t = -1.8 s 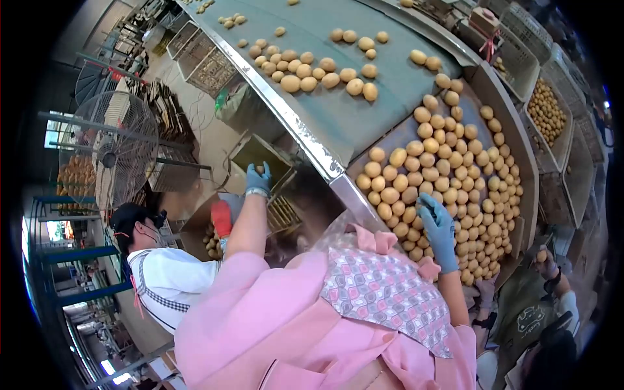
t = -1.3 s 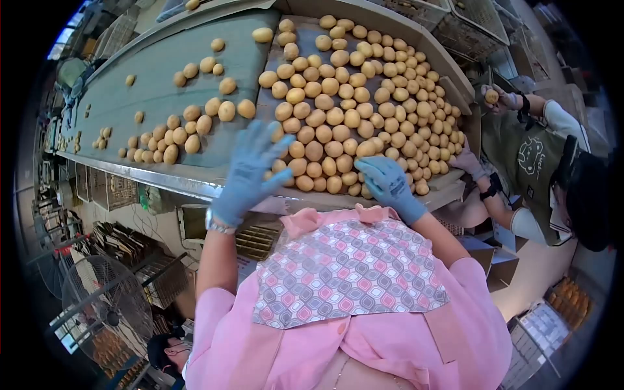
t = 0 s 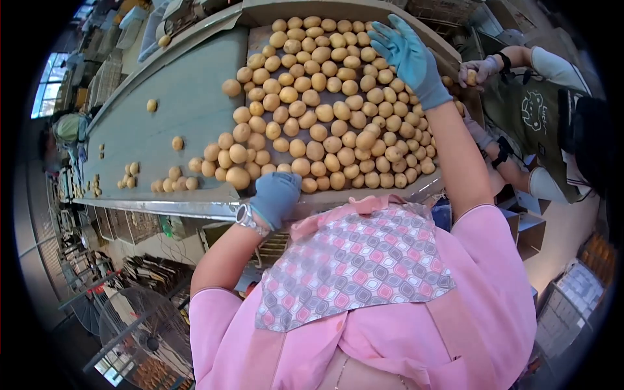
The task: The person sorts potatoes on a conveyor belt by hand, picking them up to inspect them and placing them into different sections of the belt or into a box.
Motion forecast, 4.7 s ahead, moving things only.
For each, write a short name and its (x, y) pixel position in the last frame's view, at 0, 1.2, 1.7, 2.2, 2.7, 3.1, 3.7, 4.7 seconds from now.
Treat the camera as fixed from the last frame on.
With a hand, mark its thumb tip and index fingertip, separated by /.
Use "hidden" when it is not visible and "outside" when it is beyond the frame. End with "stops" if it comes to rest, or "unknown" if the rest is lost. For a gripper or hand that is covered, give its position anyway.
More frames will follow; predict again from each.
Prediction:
brownish potato: hidden hidden hidden (268, 160) (240, 182) (238, 181) (249, 165) (244, 184)
left hand: (297, 186)/(292, 185) (282, 162)/(266, 134) (309, 151)/(307, 131) (281, 155)/(273, 141) (251, 177)/(236, 167) (249, 178)/(231, 166) (262, 163)/(242, 149) (257, 180)/(238, 168)
right hand: (406, 29)/(386, 20) (342, 45)/(333, 46) (371, 109)/(374, 94) (383, 121)/(376, 116) (342, 76)/(332, 65) (319, 104)/(307, 96) (301, 76)/(300, 67) (256, 98)/(251, 98)

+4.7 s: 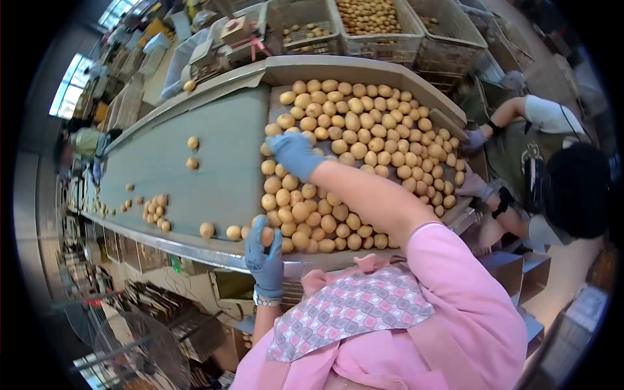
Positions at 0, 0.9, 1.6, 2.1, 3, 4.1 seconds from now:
brownish potato: (266, 236) (262, 231) (254, 227) hidden hidden hidden
yellow potato: (267, 148) (364, 64) hidden hidden hidden hidden
large pear-shaped potato: hidden hidden (367, 145) (386, 187) (377, 191) (258, 233)
left hand: (278, 233)/(261, 221) (276, 227)/(256, 212) (266, 227)/(248, 211) (210, 267)/(203, 267) (337, 174)/(341, 151) (271, 230)/(263, 219)
right hand: (279, 155)/(274, 154) (354, 116)/(347, 99) (381, 146)/(368, 135) (399, 177)/(378, 170) (379, 200)/(374, 179) (300, 187)/(299, 177)

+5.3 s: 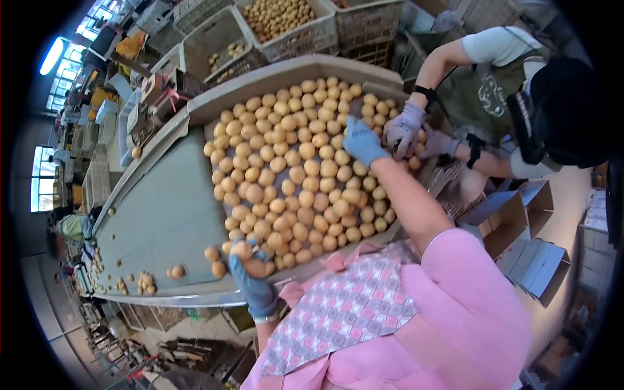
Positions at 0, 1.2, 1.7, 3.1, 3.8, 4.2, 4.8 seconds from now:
large pear-shaped potato: (255, 267) (253, 275) (296, 248) hidden (234, 289) stops
round potato: (241, 251) (237, 257) (289, 225) hidden (230, 273) (223, 275) (224, 273)
cardboard box of potatoes: hidden hidden hidden (428, 253) (420, 298) hidden hidden
left hand: (239, 257)/(240, 240) (220, 271)/(232, 247) (283, 228)/(285, 210) (336, 248)/(330, 226) (240, 273)/(219, 262) (229, 275)/(213, 266) (232, 272)/(215, 267)
right hand: (350, 136)/(348, 126) (292, 257)/(268, 244) (419, 194)/(421, 177) (445, 296)/(445, 295) (382, 231)/(377, 222) (364, 208)/(359, 199) (308, 176)/(297, 179)

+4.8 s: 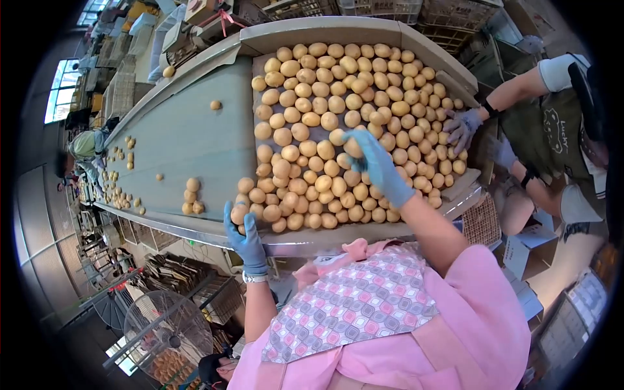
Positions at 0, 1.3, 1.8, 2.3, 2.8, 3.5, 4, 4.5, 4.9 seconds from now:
large pear-shaped potato: (242, 229) (307, 229) (300, 223) hidden hidden hidden hidden hidden hidden
round potato: (239, 214) (297, 206) (293, 205) (233, 245) (236, 304) hidden hidden hidden hidden
round brownish potato: (355, 146) (345, 189) (310, 206) (245, 233) (235, 291) hidden hidden hidden hidden
left hand: (248, 215)/(230, 204) (275, 212)/(307, 190) (275, 206)/(302, 185) (227, 253)/(225, 237) (230, 311)/(226, 296) (249, 204)/(238, 185) (230, 138)/(229, 121) (248, 196)/(241, 182) (246, 198)/(240, 186)
right hand: (358, 138)/(344, 136) (341, 199)/(345, 172) (308, 240)/(294, 227) (253, 257)/(244, 264) (222, 209)/(202, 216) (410, 207)/(408, 195) (408, 208)/(405, 196) (363, 196)/(355, 186) (317, 165)/(309, 158)

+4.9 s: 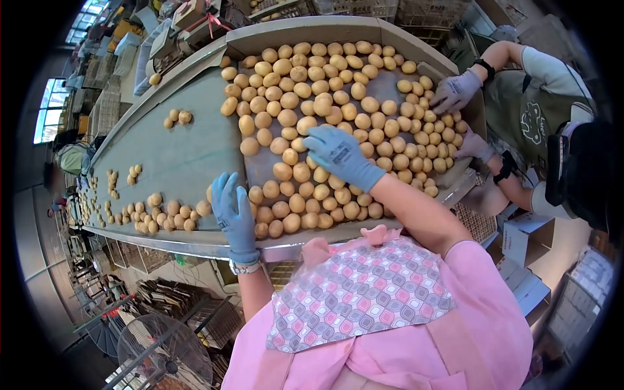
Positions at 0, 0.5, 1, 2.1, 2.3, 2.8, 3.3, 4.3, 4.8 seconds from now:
left hand: (241, 190)/(235, 176) (251, 176)/(248, 163) (252, 178)/(249, 165) (265, 190)/(260, 170) (291, 207)/(296, 179) (304, 197)/(314, 182) (291, 175)/(295, 159) (300, 156)/(304, 149) (300, 153)/(301, 149)
right hand: (314, 153)/(307, 146) (317, 147)/(314, 132) (325, 146)/(326, 126) (330, 202)/(318, 189) (357, 180)/(347, 166) (346, 176)/(340, 168) (363, 192)/(355, 181) (373, 73)/(355, 68) (311, 118)/(315, 108)

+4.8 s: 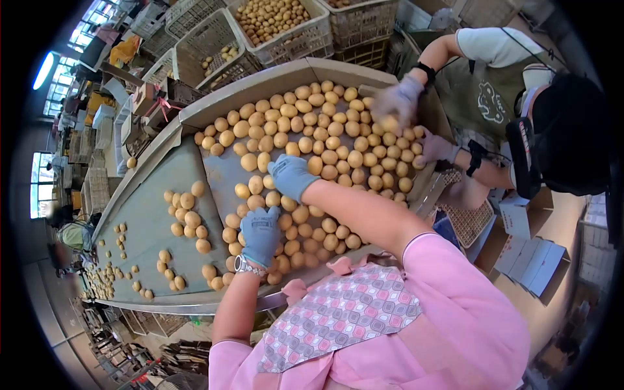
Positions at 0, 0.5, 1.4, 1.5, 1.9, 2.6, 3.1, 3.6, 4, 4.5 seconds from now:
round tan potato: hidden hidden hidden hidden hidden hidden (294, 231) (285, 238) (290, 240) (274, 245)
left hand: (272, 219)/(273, 216) (277, 237)/(275, 224) (258, 161)/(257, 149) (262, 151)/(261, 141) (262, 151)/(263, 139) (246, 231)/(264, 214) stops
right hand: (275, 185)/(278, 173) (286, 175)/(275, 174) (301, 143)/(307, 136) (298, 173)/(299, 165) (278, 148)/(276, 147) (304, 158)/(302, 139) (297, 198)/(289, 180) (303, 123)/(309, 110) (317, 70)/(316, 55) (313, 165)/(313, 143)

